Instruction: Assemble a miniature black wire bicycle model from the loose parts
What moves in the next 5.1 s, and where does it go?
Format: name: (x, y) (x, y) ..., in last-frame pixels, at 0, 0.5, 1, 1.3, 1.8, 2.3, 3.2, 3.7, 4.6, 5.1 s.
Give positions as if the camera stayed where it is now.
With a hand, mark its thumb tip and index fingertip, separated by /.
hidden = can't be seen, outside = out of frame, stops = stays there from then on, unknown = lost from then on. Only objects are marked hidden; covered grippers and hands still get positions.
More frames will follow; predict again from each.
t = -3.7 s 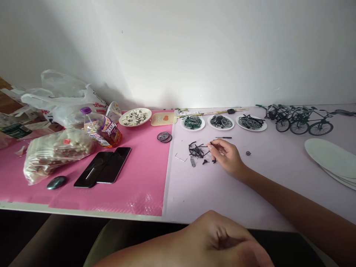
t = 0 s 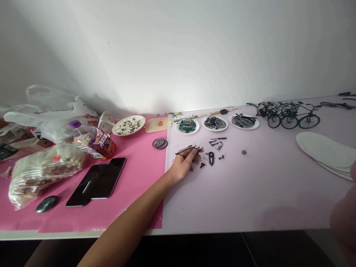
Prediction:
black miniature bicycle frame: (187, 152) (185, 151) (181, 146) (178, 144) (179, 143) (176, 140) (178, 141) (180, 142) (182, 143) (189, 148)
left hand: (198, 147)/(202, 155) (196, 145)/(200, 154) (192, 141)/(191, 156) (189, 140)/(191, 149) (190, 141)/(191, 145) (185, 139)/(186, 143) (186, 140)/(187, 144) (187, 142)/(187, 145) (188, 143)/(189, 147) (190, 150)/(192, 149)

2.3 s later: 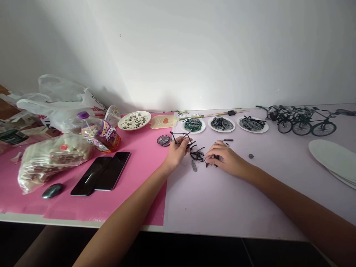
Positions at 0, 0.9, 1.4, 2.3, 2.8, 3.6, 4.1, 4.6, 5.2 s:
black miniature bicycle frame: (181, 138) (184, 139) (185, 140) (187, 142) (194, 147) stops
left hand: (191, 138)/(192, 142) (192, 139)/(192, 143) (192, 141)/(192, 144) (193, 142)/(194, 146) (195, 149)/(197, 149) (197, 155)/(201, 150) (198, 153)/(201, 149) (198, 151)/(195, 141) (198, 151)/(195, 143)
right hand: (206, 161)/(205, 161) (204, 162)/(199, 156) (206, 156)/(204, 158) (208, 153)/(209, 155) (209, 152)/(206, 153) (207, 155)/(206, 152) stops

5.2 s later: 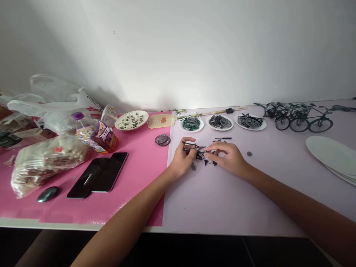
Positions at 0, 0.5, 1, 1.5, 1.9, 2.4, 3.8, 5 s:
black miniature bicycle frame: (193, 148) (195, 151) (198, 154) (184, 137) (188, 139) (196, 143) (199, 147) (204, 147)
tiny black bicycle saddle: (206, 162) (206, 162) (206, 162) (206, 163) (206, 153) (209, 149) (209, 154) hidden
left hand: (196, 150)/(194, 142) (199, 154)/(196, 144) (202, 157)/(200, 146) (191, 143)/(187, 139) (191, 146)/(189, 140) (195, 153)/(196, 146) (196, 157)/(200, 151) (203, 156)/(204, 152)
right hand: (205, 155)/(204, 153) (205, 156)/(204, 155) (204, 159)/(204, 158) (205, 164)/(203, 165) (207, 153)/(204, 154) (208, 149)/(209, 148) (212, 151)/(210, 154) (210, 159)/(208, 157)

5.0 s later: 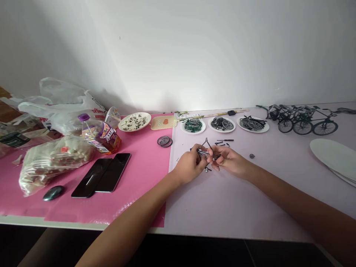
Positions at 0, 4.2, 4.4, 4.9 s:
black miniature bicycle frame: (206, 149) (200, 147) (199, 142) (196, 139)
tiny black bicycle saddle: hidden (211, 151) (209, 147) (206, 139)
left hand: (205, 158)/(206, 154) (200, 151)/(192, 156) (199, 149)/(193, 155) (195, 146)/(193, 151)
right hand: (212, 161)/(210, 158) (282, 106)/(269, 110) (230, 127)/(227, 130) (220, 141)/(219, 144)

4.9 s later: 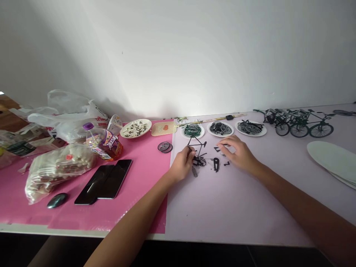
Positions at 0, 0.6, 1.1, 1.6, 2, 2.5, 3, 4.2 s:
black miniature bicycle frame: (195, 145) (196, 145) (195, 146) (196, 147) (196, 147) (196, 147) (196, 147) (185, 141)
tiny black bicycle saddle: (205, 144) (206, 146) (205, 150) (204, 150) (205, 151) (205, 152) (205, 152) (194, 141)
left hand: (194, 151)/(193, 156) (197, 151)/(193, 157) (196, 149)/(190, 159) (195, 149)/(192, 157) (196, 151)/(192, 159) (196, 152)/(193, 159) (197, 152)/(193, 159) (188, 147)/(189, 152)
right hand: (219, 146)/(217, 148) (213, 151)/(211, 154) (213, 151)/(211, 154) (213, 151)/(211, 154) (213, 151)/(212, 154) (212, 152)/(212, 155) (212, 153)/(212, 155) (217, 149)/(214, 150)

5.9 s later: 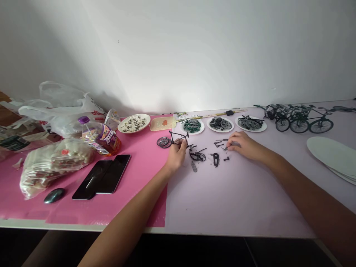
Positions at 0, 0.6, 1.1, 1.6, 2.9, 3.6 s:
right hand: (226, 146)/(229, 148) (217, 148)/(216, 149) (214, 153)/(213, 152) (206, 164)/(200, 157) (211, 151)/(209, 153) (208, 156)/(206, 153)

